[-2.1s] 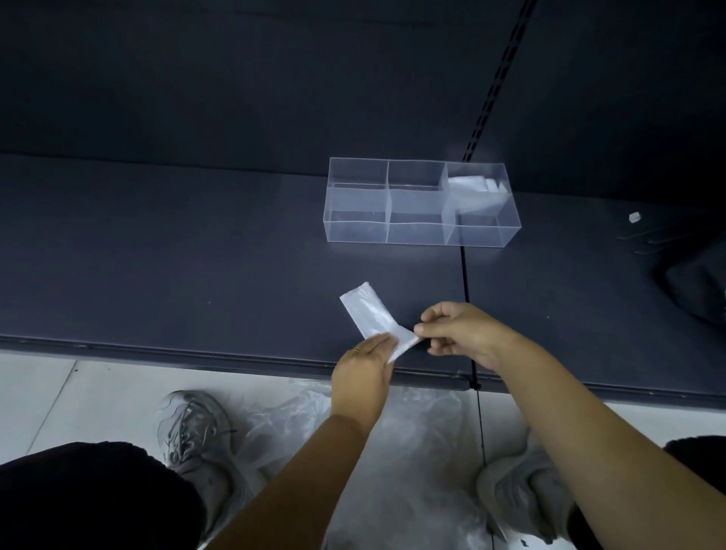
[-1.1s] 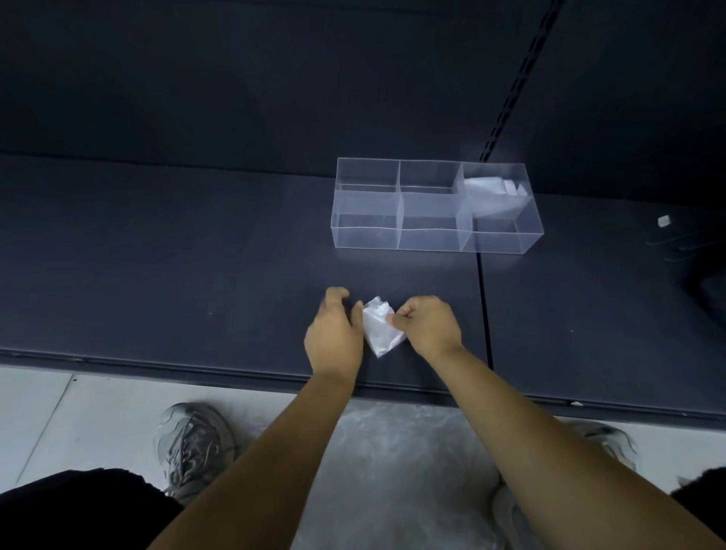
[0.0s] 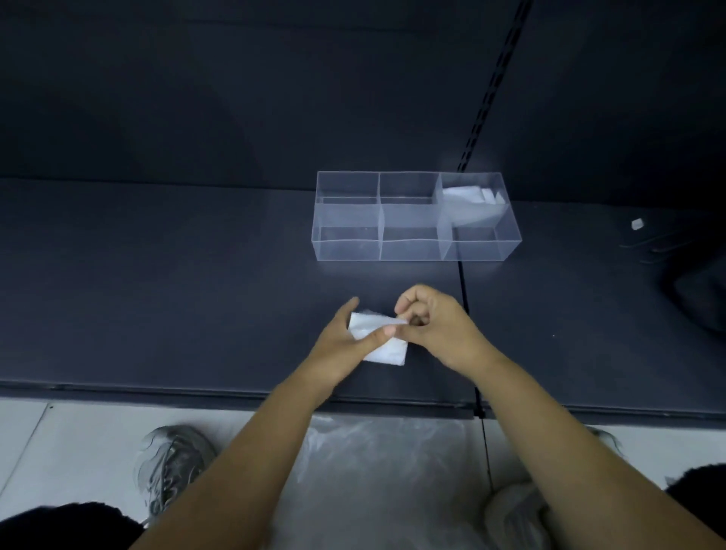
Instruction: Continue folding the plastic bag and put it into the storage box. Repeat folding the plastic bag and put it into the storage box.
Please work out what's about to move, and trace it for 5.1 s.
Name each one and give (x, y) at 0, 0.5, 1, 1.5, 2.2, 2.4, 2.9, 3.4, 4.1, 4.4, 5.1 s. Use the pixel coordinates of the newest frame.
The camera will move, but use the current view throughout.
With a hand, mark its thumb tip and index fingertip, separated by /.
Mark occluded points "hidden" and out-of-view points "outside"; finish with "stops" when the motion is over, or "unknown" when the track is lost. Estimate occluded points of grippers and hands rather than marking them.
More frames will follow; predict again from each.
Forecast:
translucent plastic bag: (380, 338) (463, 219) (466, 197) stops
translucent plastic bag: hidden hidden hidden hidden (457, 505) (444, 439) (435, 448) (442, 391) (486, 502) (495, 481) (432, 479)
left hand: (397, 325)/(362, 299) (409, 219)/(408, 204) (418, 283)/(405, 237) (367, 377)/(343, 334) (351, 398)/(329, 364) (393, 386)/(412, 384) (381, 392)/(388, 392) (382, 377)/(391, 392) (441, 404)/(434, 393) (422, 389)/(420, 396) (407, 308)/(396, 325)
right hand: (388, 331)/(397, 317) (482, 210)/(487, 214) (484, 194)/(492, 189) (432, 305)/(440, 315) (426, 459)/(466, 472) (458, 389)/(508, 430) (530, 360)/(543, 398) (401, 490)/(369, 429) (494, 368)/(473, 408) (521, 400)/(521, 312) (439, 413)/(442, 414)

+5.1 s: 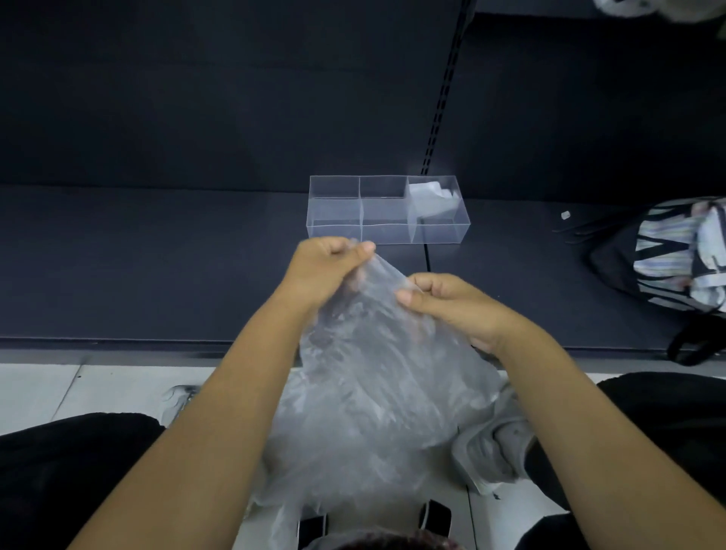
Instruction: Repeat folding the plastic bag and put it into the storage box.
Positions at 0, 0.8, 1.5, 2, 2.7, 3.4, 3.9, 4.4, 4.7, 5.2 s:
translucent plastic bag: (391, 352) (346, 310) (346, 286) (350, 282) (375, 300) (348, 301) (354, 297) (362, 300) (369, 309) (369, 309)
left hand: (372, 242)/(367, 260) (303, 246)/(305, 261) (302, 295)/(308, 310) (319, 307)/(320, 315) (353, 322)/(352, 331) (319, 325)/(314, 330) (307, 322)/(302, 323) (314, 332)/(312, 339) (298, 307)/(301, 296) (341, 299)/(320, 270)
right hand: (392, 298)/(397, 310) (434, 281)/(434, 278) (372, 297)/(374, 306) (377, 296)/(380, 302) (435, 295)/(431, 304) (392, 327)/(399, 341) (462, 323)/(467, 313) (477, 329)/(480, 326) (445, 304)/(453, 285) (381, 311)/(399, 286)

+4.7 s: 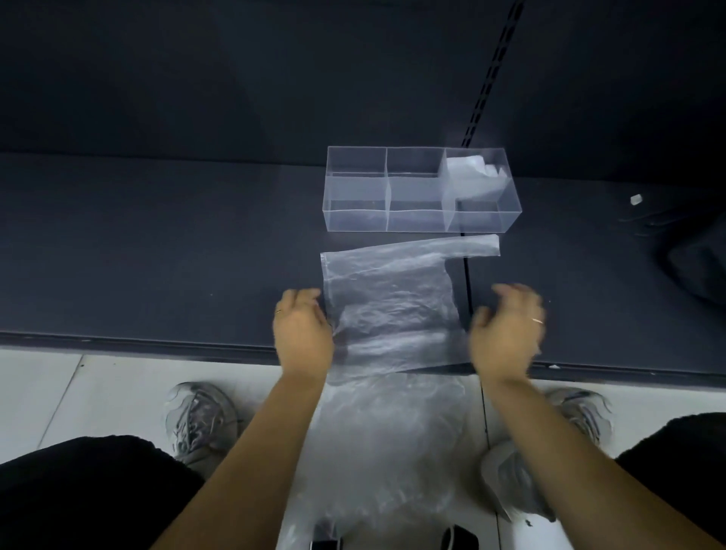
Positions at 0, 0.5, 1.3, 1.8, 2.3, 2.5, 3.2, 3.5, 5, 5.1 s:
translucent plastic bag: (392, 312) (392, 312) (392, 312) (392, 312) (378, 299) (383, 293) (388, 280) (373, 281) (380, 289) (381, 289)
left hand: (310, 310)/(315, 296) (362, 300)/(337, 263) (363, 282)/(344, 250) (336, 380)/(354, 344) (319, 324)/(319, 325) (313, 289)/(312, 287) (330, 270)/(335, 253) (360, 301)/(345, 263) (385, 312)/(381, 291) (392, 325)/(381, 291)
right hand: (487, 313)/(498, 289) (408, 317)/(429, 285) (472, 264)/(499, 241) (399, 393)/(398, 351) (476, 345)/(478, 351) (495, 298)/(491, 305) (476, 261)/(482, 266) (372, 270)/(374, 249) (428, 324)/(428, 312) (431, 312)/(430, 315)

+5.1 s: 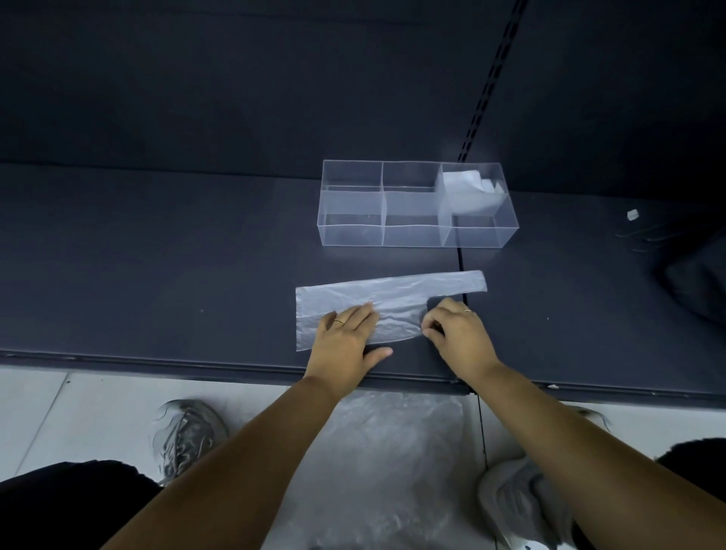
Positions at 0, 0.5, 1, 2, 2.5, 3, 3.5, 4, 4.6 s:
translucent plastic bag: (377, 306) (377, 310) (378, 309) (389, 306) (395, 308) (399, 317) (394, 310) (385, 318) (382, 315)
left hand: (388, 344)/(376, 308) (375, 330)/(383, 314) (307, 308)/(308, 317) (395, 340)/(373, 298) (389, 344)/(377, 297) (423, 369)/(408, 301) (416, 314)/(429, 322) (368, 296)/(375, 299) (420, 373)/(405, 317)
right hand: (427, 330)/(427, 333) (394, 365)/(386, 310) (418, 302)/(420, 313) (477, 293)/(480, 280) (485, 316)/(486, 315) (463, 348)/(466, 344) (451, 289)/(429, 295) (414, 338)/(417, 331) (410, 325)/(415, 327)

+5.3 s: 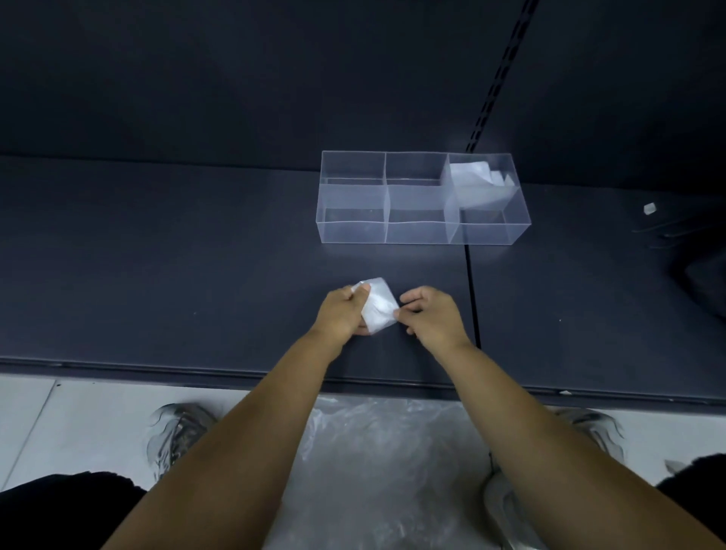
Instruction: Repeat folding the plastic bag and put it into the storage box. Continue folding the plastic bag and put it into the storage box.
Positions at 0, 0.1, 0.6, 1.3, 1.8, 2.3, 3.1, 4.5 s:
translucent plastic bag: (378, 305) (377, 306) (379, 306) (380, 295) (481, 168) (472, 181) (481, 189) (481, 189)
left hand: (367, 286)/(371, 291) (362, 289)/(367, 293) (380, 319)/(372, 281) (400, 304)/(354, 266) (411, 221)/(417, 215) (420, 302)/(402, 276) (337, 392)/(324, 340) (334, 343)/(337, 342)
right hand: (395, 314)/(401, 303) (393, 315)/(398, 304) (401, 313)/(399, 301) (393, 297)/(397, 286) (496, 164)/(501, 169) (495, 173)/(504, 175) (353, 547)/(354, 458) (425, 410)/(430, 411)

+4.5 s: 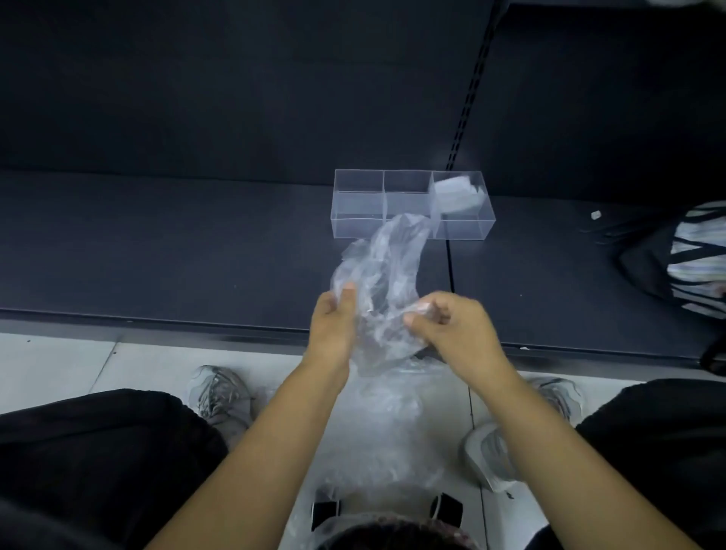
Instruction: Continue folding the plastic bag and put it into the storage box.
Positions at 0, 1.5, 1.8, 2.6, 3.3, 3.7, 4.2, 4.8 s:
translucent plastic bag: (383, 289) (370, 305) (375, 310) (398, 330) (395, 321) (405, 332) (401, 334) (369, 322)
left hand: (344, 279)/(345, 289) (333, 286)/(361, 290) (336, 288)/(340, 297) (389, 303)/(395, 295) (316, 281)/(322, 283) (406, 292)/(406, 289) (331, 268)/(338, 266) (304, 288)/(310, 297)
right hand: (404, 315)/(407, 316) (410, 342)/(401, 299) (413, 337)/(406, 304) (432, 314)/(421, 295) (468, 286)/(459, 285) (426, 297)/(423, 295) (467, 304)/(468, 306) (443, 331)/(449, 298)

